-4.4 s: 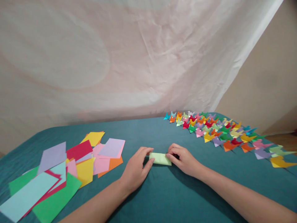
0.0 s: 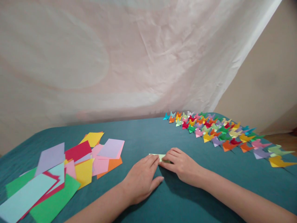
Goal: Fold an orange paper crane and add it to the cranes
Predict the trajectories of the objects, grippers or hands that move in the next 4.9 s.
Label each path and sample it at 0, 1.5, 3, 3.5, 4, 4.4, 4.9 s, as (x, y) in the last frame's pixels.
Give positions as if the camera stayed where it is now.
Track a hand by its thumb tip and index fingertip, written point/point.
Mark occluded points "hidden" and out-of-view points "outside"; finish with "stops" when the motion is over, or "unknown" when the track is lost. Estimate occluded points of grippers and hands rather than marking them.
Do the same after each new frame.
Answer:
left hand: (164, 180)/(163, 161) (161, 179)/(164, 164) (153, 175)/(153, 165) (152, 176)/(151, 165) (153, 175)/(152, 164) (153, 170)/(152, 166) (154, 162)/(152, 156)
right hand: (167, 167)/(159, 166) (173, 171)/(168, 170) unknown

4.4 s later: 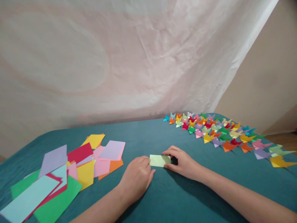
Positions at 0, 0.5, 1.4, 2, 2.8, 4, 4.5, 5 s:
light green origami paper: (160, 161) (162, 160) (161, 152) (164, 157) (163, 158) (164, 158) (163, 157) (163, 160)
left hand: (154, 171)/(153, 167) (155, 163)/(153, 157) (159, 154)/(157, 148) (162, 157)/(164, 150) (159, 153)/(161, 148) (165, 160)/(164, 154) (164, 159)/(165, 154) (163, 160)/(164, 157)
right hand: (166, 166)/(162, 156) (167, 159)/(165, 154) (166, 159)/(170, 158) (173, 152)/(172, 147) (171, 157)/(169, 150) (172, 155)/(170, 153) (172, 155)/(170, 156) (170, 157)/(169, 157)

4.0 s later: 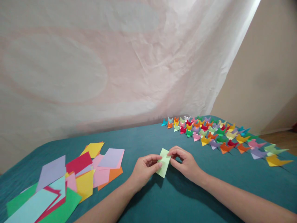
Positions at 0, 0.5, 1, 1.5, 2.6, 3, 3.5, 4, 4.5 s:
left hand: (164, 165)/(163, 160) (163, 165)/(164, 159) (163, 166)/(164, 163) (162, 162)/(162, 163) (159, 158)/(160, 161) stops
right hand: (171, 160)/(169, 158) (171, 159)/(169, 161) (168, 162)/(168, 162) (169, 161)/(169, 164) (165, 165)/(168, 167) (166, 164)/(166, 164) (168, 161)/(165, 162) (168, 163)/(168, 163) (172, 159)/(166, 160)

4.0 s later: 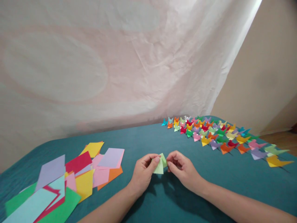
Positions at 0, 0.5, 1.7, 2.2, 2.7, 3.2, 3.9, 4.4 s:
light green origami paper: (160, 164) (159, 161) (161, 162) (162, 163) (169, 166) (170, 170) (166, 167) (164, 167)
right hand: (168, 163)/(168, 163) (172, 160)/(166, 161) (173, 158)/(165, 158) (171, 166)/(163, 159) (168, 166)/(166, 162) (168, 167)/(166, 165) (172, 162)/(170, 157) (169, 160)/(168, 162)

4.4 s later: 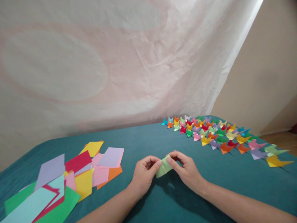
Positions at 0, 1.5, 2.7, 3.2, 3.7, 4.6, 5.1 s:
light green origami paper: (164, 167) (163, 166) (159, 162) (162, 164) (162, 161) stops
left hand: (162, 162)/(161, 165) (162, 163)/(161, 168) (158, 156)/(157, 162) (161, 161)/(160, 166) (157, 158)/(157, 160) (161, 163)/(162, 157) (163, 167)/(165, 160)
right hand: (169, 160)/(168, 161) (165, 164)/(169, 171) unknown

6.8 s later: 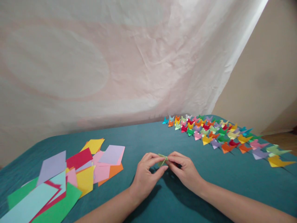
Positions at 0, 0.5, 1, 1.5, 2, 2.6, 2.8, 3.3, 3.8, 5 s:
light green origami paper: (164, 160) (164, 159) (165, 164) (165, 166) stops
left hand: (166, 168)/(168, 161) (164, 163)/(166, 162) (164, 162)/(165, 169) (163, 162)/(162, 172) (163, 164)/(163, 165) (164, 169)/(169, 164) (163, 169)/(169, 163) (161, 168)/(170, 165) (161, 170)/(169, 164) (162, 171)/(169, 162)
right hand: (167, 163)/(162, 163) (167, 161)/(165, 166) (167, 161)/(164, 166) (165, 161)/(163, 157) (167, 160)/(164, 159) (168, 160)/(165, 161) (168, 161)/(166, 161) (168, 163)/(167, 165) (168, 173)/(166, 167) (180, 171)/(166, 168)

